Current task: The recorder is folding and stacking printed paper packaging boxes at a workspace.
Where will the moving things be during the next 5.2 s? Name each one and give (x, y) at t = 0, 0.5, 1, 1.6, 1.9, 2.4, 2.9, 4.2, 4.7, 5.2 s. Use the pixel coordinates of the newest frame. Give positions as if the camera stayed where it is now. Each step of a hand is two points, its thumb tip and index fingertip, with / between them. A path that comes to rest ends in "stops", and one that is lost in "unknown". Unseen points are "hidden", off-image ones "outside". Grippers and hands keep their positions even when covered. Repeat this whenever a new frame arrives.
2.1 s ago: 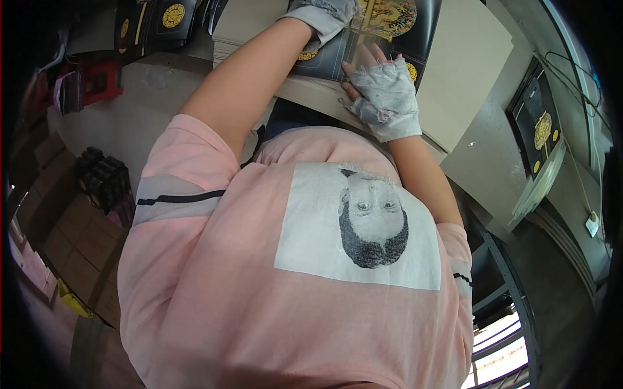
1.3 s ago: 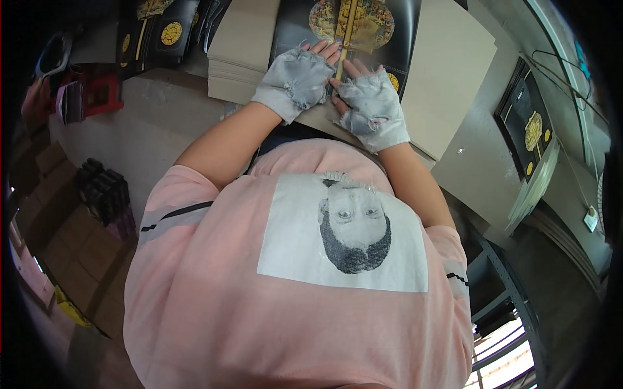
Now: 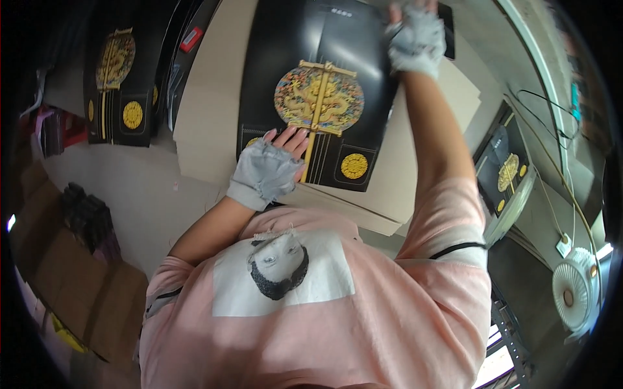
black paper box with gold dragon emblem: (319, 95) (315, 94) (316, 96) (314, 95) (317, 94) (317, 91) (316, 97) (317, 90) (170, 16) (127, 60)
left hand: (298, 167)/(303, 142) (294, 171)/(297, 145) (297, 171)/(301, 144) (301, 162)/(301, 131) (293, 173)/(298, 141) (302, 138)/(304, 101) (306, 150)/(303, 110) (304, 162)/(314, 144) (91, 67)/(87, 88) (123, 127)/(123, 116)
right hand: (395, 6)/outside (373, 21)/(405, 10) (372, 4)/outside (319, 203)/(336, 166) (361, 140)/(387, 123) (329, 147)/(352, 118) (380, 28)/(406, 12) (398, 126)/(414, 118) (391, 135)/(409, 127) (381, 142)/(404, 130)

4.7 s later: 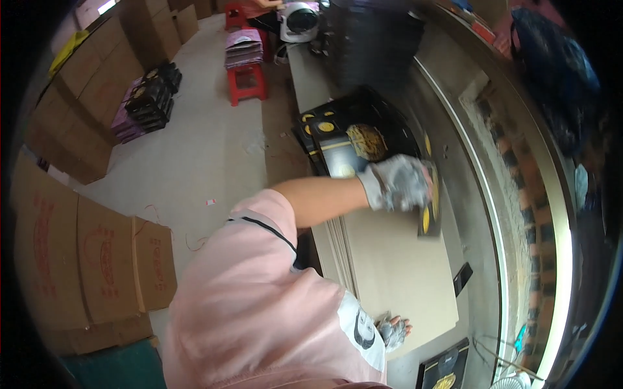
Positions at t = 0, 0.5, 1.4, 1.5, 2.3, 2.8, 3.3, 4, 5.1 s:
black paper box with gold dragon emblem: (428, 190) (361, 147) (375, 142) (369, 143) (365, 141) stops
black paper box with gold dragon emblem: (399, 272) (399, 272) (399, 272) (399, 272) (409, 275) (417, 283) (411, 288) stops
left hand: (418, 168)/(416, 171) (321, 158)/(323, 154) (347, 156)/(351, 156) (335, 165)/(340, 161) (372, 205)/(370, 193) (390, 252)/(415, 220) (392, 270)/(415, 254) (388, 270)/(408, 254) (373, 269)/(396, 251)
right hand: (398, 318)/(407, 323) (394, 314)/(407, 319) (391, 315)/(406, 319) (391, 315)/(406, 319) (390, 315)/(405, 319) (390, 314)/(405, 319) (389, 292)/(394, 292) (381, 272)/(377, 281) (380, 272)/(375, 281)

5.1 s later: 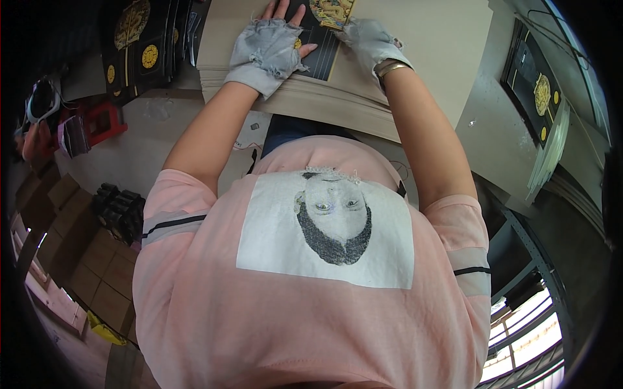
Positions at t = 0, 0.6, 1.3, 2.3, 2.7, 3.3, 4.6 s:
black paper box with gold dragon emblem: (375, 24) (378, 16) (373, 13) (378, 16) (378, 20) (376, 18) (364, 17)
left hand: (315, 47)/(304, 5) (312, 48)/(299, 9) (272, 19)/outside outside outside (274, 27)/(253, 2) (275, 14)/(253, 1)
right hand: (335, 33)/(345, 45) (343, 35)/(350, 37) (315, 60)/(317, 29) (316, 68)/(321, 37) (315, 72)/(320, 41) (316, 62)/(321, 32) (451, 82)/(459, 84)

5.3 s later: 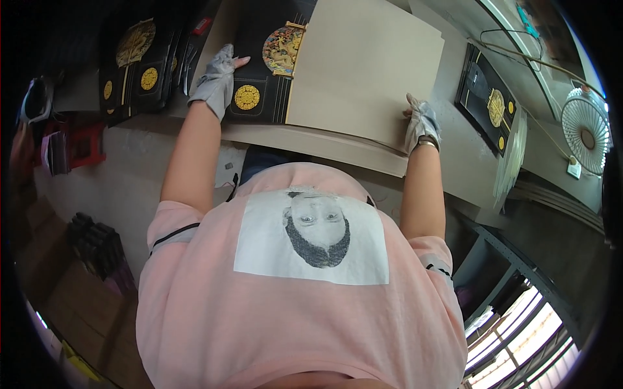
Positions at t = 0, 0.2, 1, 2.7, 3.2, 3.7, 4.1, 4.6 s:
left hand: (249, 56)/(232, 44) (255, 55)/(236, 42) (281, 70)/(287, 49) (274, 121)/(288, 76) (276, 121)/(288, 75) (278, 122)/(289, 77) (277, 123)/(290, 94) (277, 123)/(286, 98)
right hand: (407, 96)/(414, 104) (416, 98)/(413, 105) (380, 94)/(400, 72) (422, 73)/(442, 62) (327, 53)/(321, 56) (309, 65)/(305, 70) (304, 68)/(302, 62) (298, 86)/(303, 64)

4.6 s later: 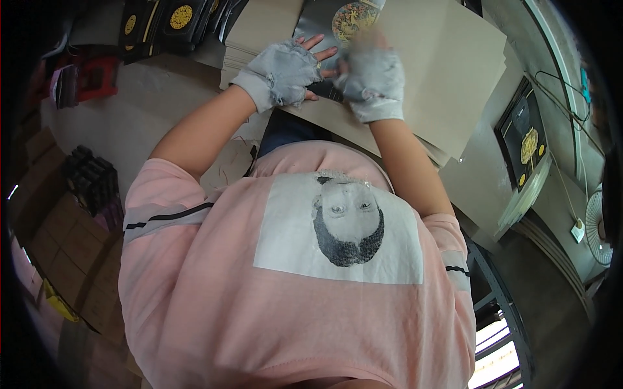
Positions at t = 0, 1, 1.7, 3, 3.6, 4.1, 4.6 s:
black paper box with gold dragon emblem: (391, 34) (392, 43) (389, 43) (416, 65) (406, 61) (404, 53) (403, 53)
left hand: (315, 97)/(330, 72) outside (333, 7)/outside (361, 48)/(369, 12) (364, 51)/(363, 23) stops
right hand: (347, 63)/(358, 41) (316, 87)/(336, 56) (319, 82)/(340, 50) (481, 157)/(479, 157) (417, 116)/(460, 93) (377, 97)/(400, 70) (375, 95)/(397, 68)

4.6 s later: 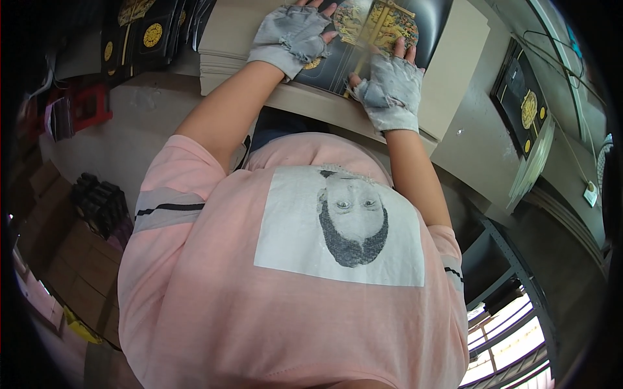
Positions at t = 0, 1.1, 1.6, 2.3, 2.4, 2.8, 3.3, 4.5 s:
left hand: (336, 34)/(331, 5) (342, 60)/(360, 34) (343, 69)/(354, 42) (342, 77)/(347, 52) (342, 78)/(345, 54) (340, 79)/(345, 55) (340, 82)/(345, 58) (339, 70)/(347, 47)
right hand: (355, 75)/(373, 44) (353, 76)/(369, 46) (371, 91)/(383, 64) outside outside (401, 11)/outside outside (367, 114)/(385, 82)

